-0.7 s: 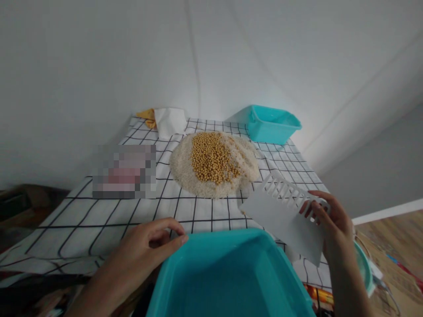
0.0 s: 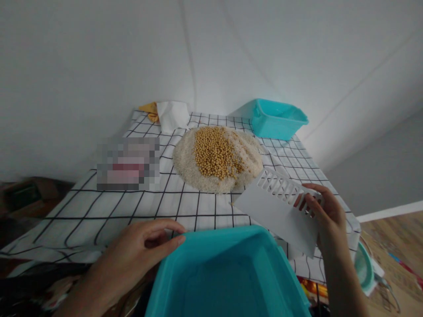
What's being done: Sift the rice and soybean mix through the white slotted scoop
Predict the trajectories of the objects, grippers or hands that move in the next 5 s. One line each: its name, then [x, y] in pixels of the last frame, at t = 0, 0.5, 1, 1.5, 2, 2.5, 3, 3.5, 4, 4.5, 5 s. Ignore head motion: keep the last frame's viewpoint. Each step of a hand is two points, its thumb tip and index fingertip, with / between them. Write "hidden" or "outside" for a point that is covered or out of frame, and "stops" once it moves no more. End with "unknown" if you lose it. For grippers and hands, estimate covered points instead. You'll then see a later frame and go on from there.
white slotted scoop: [281, 209] [277, 199] [263, 200] [254, 201] [261, 194] [273, 210] [272, 211] [280, 201] [279, 191] [278, 187] [284, 176]
teal plastic tub: [226, 276] [223, 276] [222, 273] [222, 272] [222, 272] [222, 273] [224, 272] [221, 268] [220, 262] stops
soybean: [231, 204] [226, 200] [223, 217] [218, 224] [212, 262] [203, 271] [205, 256] [204, 261] [204, 267] [204, 275] [203, 272]
left hand: [186, 235]/[184, 237] [189, 227]/[180, 234] [189, 225]/[175, 233] [189, 226]/[174, 232] [189, 225]/[173, 232] [188, 226]/[172, 233] [185, 235]/[175, 235] [191, 233]/[181, 233] [191, 228]/[178, 230] [193, 225]/[175, 233] [193, 225]/[176, 231]
right hand: [306, 194]/[304, 187] [300, 185]/[298, 178] [282, 181]/[281, 175] [267, 178]/[263, 174] [279, 173]/[277, 168] [293, 190]/[290, 182] [292, 191]/[287, 184] [306, 181]/[304, 172] [302, 178]/[303, 171] [298, 176]/[301, 169] [309, 167]/[308, 169]

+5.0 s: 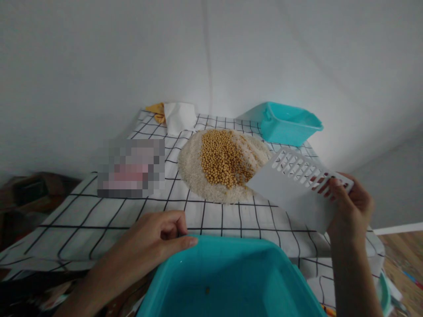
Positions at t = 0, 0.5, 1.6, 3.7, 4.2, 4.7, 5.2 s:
white slotted scoop: [299, 187] [298, 193] [305, 206] hidden [306, 211] [292, 208] [276, 204]
teal plastic tub: [229, 281] [230, 281] [230, 287] [223, 259] [231, 270] [229, 283] [229, 287]
left hand: [198, 238]/[179, 244] [200, 238]/[180, 244] [198, 239]/[182, 246] [196, 247]/[182, 247] [198, 241]/[182, 246] stops
right hand: [331, 179]/[329, 180] [328, 184]/[324, 187] [336, 199]/[333, 199] unknown

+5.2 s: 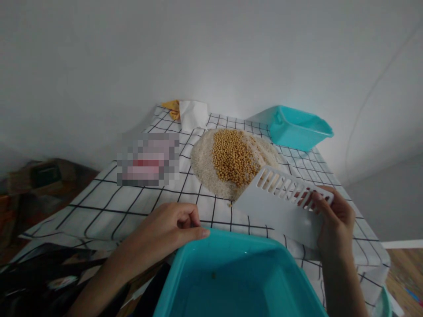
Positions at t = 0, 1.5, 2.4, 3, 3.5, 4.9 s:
white slotted scoop: [284, 204] [259, 197] [255, 208] [247, 212] [246, 215] [248, 236]
teal plastic tub: [237, 277] [238, 274] [232, 283] [231, 287] [233, 291] [242, 298]
left hand: [208, 231]/[193, 236] [209, 232]/[203, 235] [206, 240]/[202, 241] [205, 242]/[194, 245] [199, 249]/[193, 254] [185, 281]/[180, 275]
right hand: [312, 191]/[310, 192] [285, 182]/[283, 185] [278, 185]/[276, 188] [265, 190]/[264, 194] [265, 191]/[265, 195] [260, 205]/[261, 208]

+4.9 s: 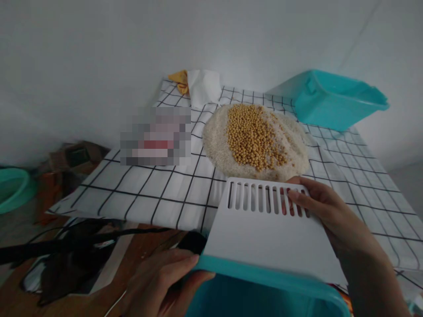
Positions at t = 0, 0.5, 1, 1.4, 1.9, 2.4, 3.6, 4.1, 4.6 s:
white slotted scoop: [270, 227] [285, 233] [302, 229] [310, 212] [269, 219] [303, 191] [297, 201] [353, 185] [341, 182]
teal plastic tub: [264, 294] [268, 313] [270, 308] [235, 299] [235, 291] [240, 296] hidden [273, 291] [269, 288]
left hand: [201, 268]/[196, 261] [220, 267]/[217, 263] [214, 274]/[225, 258] [199, 241]/[201, 243] [198, 232]/[201, 241] [199, 233]/[205, 245] unknown
right hand: [287, 194]/[286, 197] [311, 208]/[309, 207] [336, 207]/[332, 204] [348, 200]/[344, 198] [310, 205]/[308, 203] [349, 186]/[345, 187] [317, 210]/[313, 198] [388, 208]/[389, 201] [375, 197]/[374, 195]

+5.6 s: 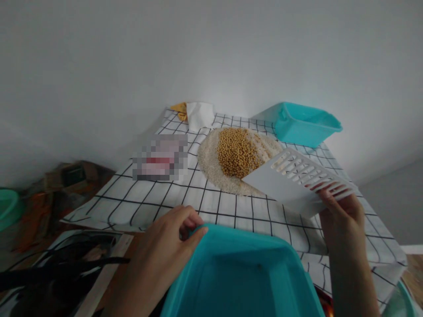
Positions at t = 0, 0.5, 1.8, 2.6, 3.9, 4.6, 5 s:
white slotted scoop: [295, 180] [289, 181] [281, 185] [270, 195] [287, 176] stops
teal plastic tub: [243, 276] [244, 272] [245, 272] [245, 274] [244, 271] [244, 258] [244, 260]
soybean: hidden hidden [232, 194] [226, 213] [203, 260] stops
right hand: [321, 191]/[321, 195] [312, 186]/[311, 188] [304, 187]/[304, 188] [292, 192]/[290, 188] [310, 179]/[309, 180] [310, 178]/[308, 177] [313, 180]/[312, 180]

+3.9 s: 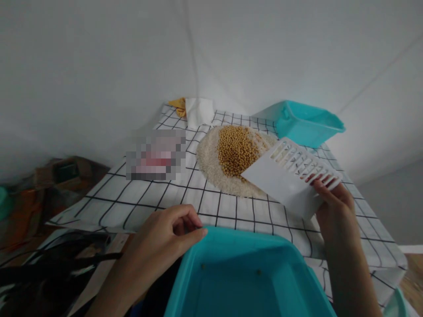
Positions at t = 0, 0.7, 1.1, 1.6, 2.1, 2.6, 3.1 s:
white slotted scoop: [291, 176] [292, 175] [291, 176] [286, 189] [282, 192] [272, 204] [295, 174]
teal plastic tub: [246, 276] [246, 262] [246, 265] [245, 268] [246, 269] [246, 271] [246, 268]
soybean: hidden hidden [244, 200] [242, 198] [242, 205] [243, 228] [246, 271]
right hand: [315, 180]/[314, 180] [315, 178]/[312, 177] [318, 180]/[317, 181] [312, 187]/[309, 184] [307, 188]/[304, 185] [294, 195]/[289, 192] [319, 177]/[316, 171]

